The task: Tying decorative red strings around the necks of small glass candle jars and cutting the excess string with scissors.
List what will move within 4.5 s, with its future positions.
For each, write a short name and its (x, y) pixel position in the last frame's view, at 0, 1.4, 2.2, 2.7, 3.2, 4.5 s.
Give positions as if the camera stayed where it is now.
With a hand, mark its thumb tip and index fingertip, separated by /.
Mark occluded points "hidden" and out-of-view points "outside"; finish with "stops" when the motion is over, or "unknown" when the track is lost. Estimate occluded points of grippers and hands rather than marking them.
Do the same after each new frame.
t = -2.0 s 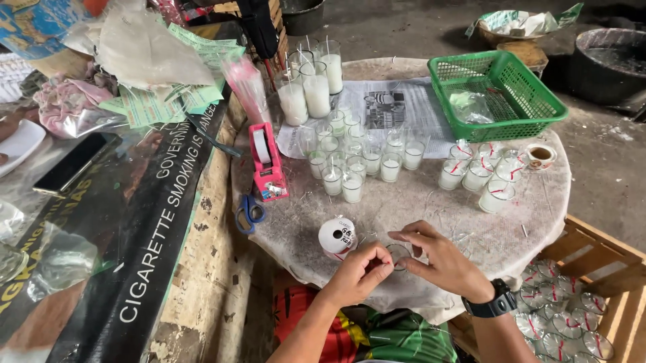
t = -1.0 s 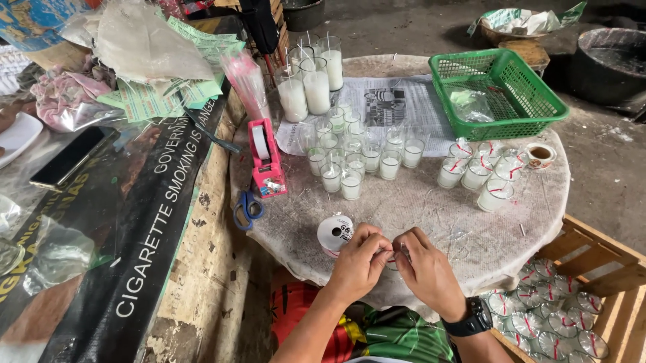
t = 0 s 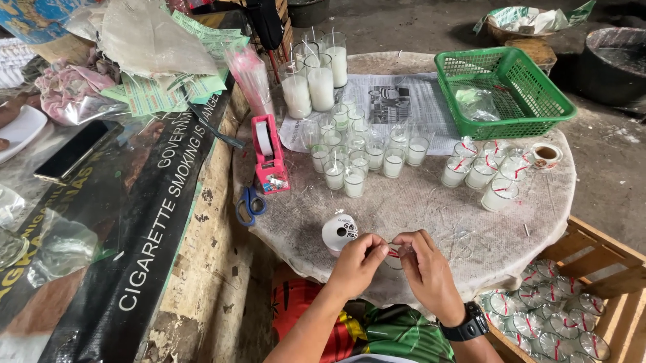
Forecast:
small wrapped glass candle jar: (394, 256) (386, 254) (383, 254) (383, 256) (394, 248) (396, 238)
blue-handled scissors: (251, 203) (251, 203) (251, 203) (251, 203) (253, 196) (383, 316)
white spool of red ribbon: (340, 234) (340, 234) (340, 234) (341, 247) (347, 254) (347, 254)
left hand: (388, 246)/(383, 255) (381, 286)/(373, 290) (379, 292)/(375, 298) (391, 307)/(382, 312) (257, 197)/(242, 195) (383, 355)/(385, 339)
right hand: (408, 255)/(396, 243) (396, 252)/(395, 238) (387, 246)/(388, 247) (386, 245)/(390, 244) (381, 261)/(393, 235) (419, 246)/(419, 250)

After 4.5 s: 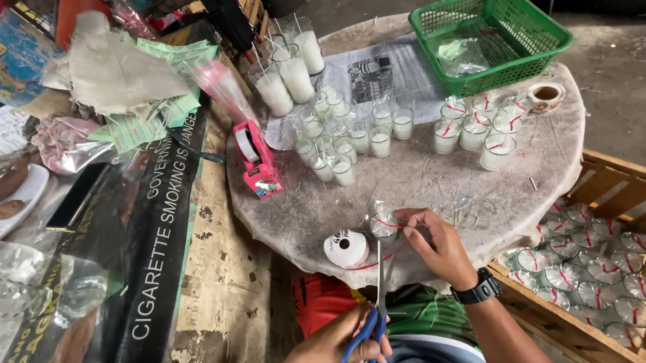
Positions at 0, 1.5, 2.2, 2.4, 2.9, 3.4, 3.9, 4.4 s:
blue-handled scissors: (378, 308) (390, 273) (355, 255) (334, 264) (317, 248) (332, 237) (305, 229) (319, 237)
left hand: (380, 349)/(384, 331) (402, 294)/(394, 284) (376, 283)/(368, 255) (352, 293)/(340, 259) (306, 279)/(305, 233) (307, 257)/(317, 225) (314, 246)/(294, 228) (304, 265)/(305, 221)
right hand: (407, 229)/(409, 232) (408, 231)/(409, 235) (399, 230)/(401, 217) (370, 233)/(374, 203) (375, 221)/(367, 216) (375, 217)/(369, 215) (371, 216)/(370, 218) (378, 225)/(366, 220)

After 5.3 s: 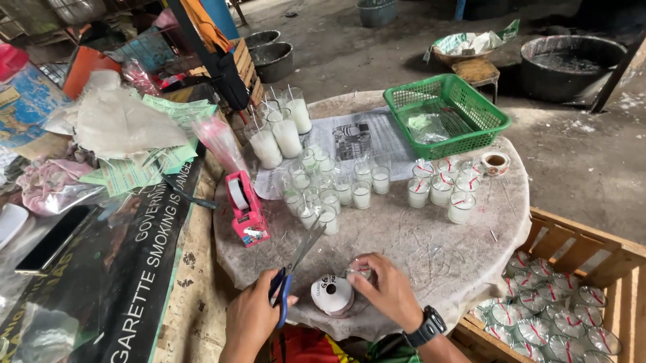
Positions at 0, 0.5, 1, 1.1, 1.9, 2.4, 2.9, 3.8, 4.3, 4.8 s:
small wrapped glass candle jar: (360, 272) (400, 248) (428, 226) (421, 216) stops
small wrapped glass candle jar: (328, 221) (328, 221) (328, 221) (328, 221) (328, 221) (328, 221) (343, 240) (345, 274) stops
blue-handled scissors: (288, 272) (278, 288) (267, 300) (263, 307) (228, 295) (229, 255) (215, 255) stops
left hand: (296, 298)/(277, 274) (290, 316)/(270, 295) (285, 314)/(269, 299) (279, 317)/(267, 302) (240, 307)/(228, 293) (220, 255)/(225, 258) (231, 267)/(233, 264) (267, 252)/(275, 247) (265, 239)/(264, 245) (305, 304)/(301, 307)
right hand: (352, 277)/(354, 266) (388, 254)/(399, 240) (430, 239)/(438, 214) (432, 236)/(439, 213) (412, 277)/(405, 261) (362, 249)/(354, 236) (343, 249)/(346, 244) (364, 269)/(358, 253) (380, 272)/(376, 258) (313, 312)/(311, 292)

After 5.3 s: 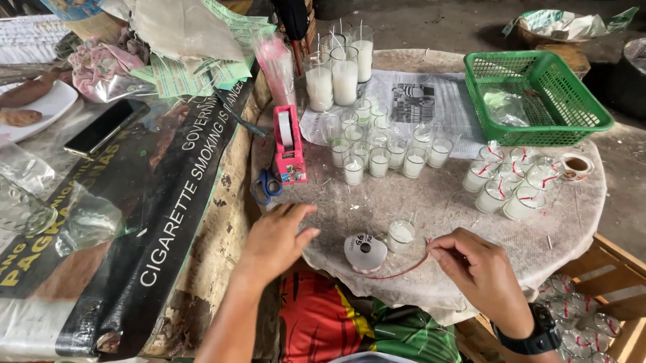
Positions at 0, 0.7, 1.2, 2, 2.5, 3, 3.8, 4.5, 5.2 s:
small wrapped glass candle jar: (401, 236) (401, 236) (404, 233) (406, 238) (408, 240) (404, 241) (406, 253) (404, 257) (403, 260)
white spool of red ribbon: (365, 251) (365, 251) (365, 251) (342, 202) (341, 199) (335, 197) stops
left hand: (317, 232)/(313, 211) (310, 201)/(315, 196) (394, 201)/(392, 201) (354, 220)/(353, 210) (349, 197)/(352, 196) (401, 244)/(401, 224) (407, 247)/(405, 244) (400, 252)/(399, 252) (400, 254)/(396, 253)
right hand: (434, 253)/(431, 251) (421, 240)/(431, 195) (391, 248)/(406, 207) (394, 254)/(407, 221) (395, 258)/(408, 224) (413, 237)/(408, 224) (418, 251)/(415, 232) (411, 255)/(406, 246) (408, 260)/(403, 244)

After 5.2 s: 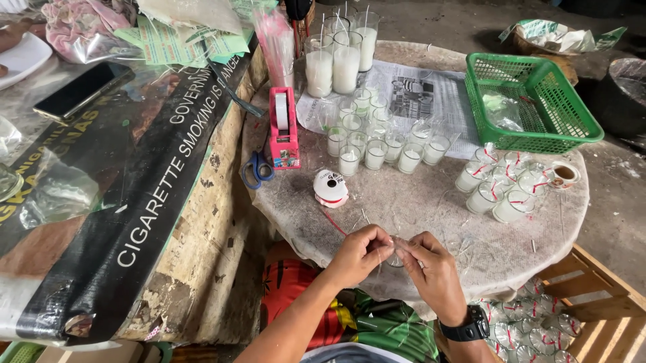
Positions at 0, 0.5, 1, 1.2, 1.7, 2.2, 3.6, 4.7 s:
small wrapped glass candle jar: (396, 255) (391, 254) (390, 250) (395, 249) (376, 281) (396, 274) (421, 263) (403, 241)
left hand: (393, 248)/(389, 247) (391, 244)/(388, 243) (380, 244)/(389, 244) (356, 218)/(366, 223) (375, 222)/(369, 232) (351, 210)/(343, 215) (314, 184)/(305, 197) (398, 277)/(397, 288)
right hand: (400, 255)/(396, 239) (396, 254)/(391, 236) (395, 245)/(391, 230) (414, 236)/(404, 231) (381, 267)/(373, 263) (392, 263)/(384, 262) (443, 252)/(431, 250) (437, 232)/(425, 230)

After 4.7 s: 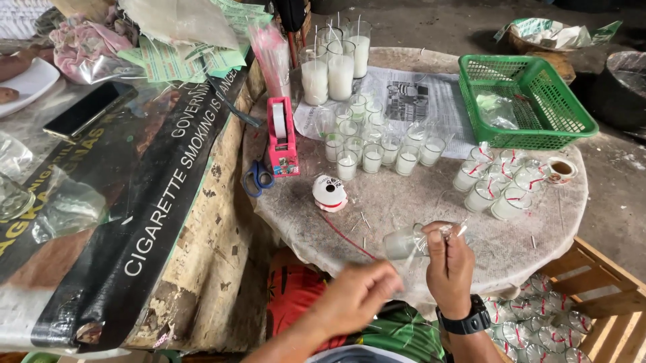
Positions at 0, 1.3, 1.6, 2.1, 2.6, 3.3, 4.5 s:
small wrapped glass candle jar: (404, 244) (427, 241) (419, 235) (411, 251) (397, 251) (394, 247) (398, 252)
left hand: (399, 280)/(399, 292) (431, 276)/(432, 274) (413, 286)/(411, 295) (374, 230)/(377, 241) (413, 289)/(408, 295) (390, 279)/(389, 286) (394, 241)/(390, 242)
right hand: (437, 235)/(426, 232) (471, 237)/(472, 231) (440, 233)/(436, 239) (420, 247)/(412, 246) (408, 234)/(411, 232) (401, 239)/(414, 213) (405, 240)/(397, 241)

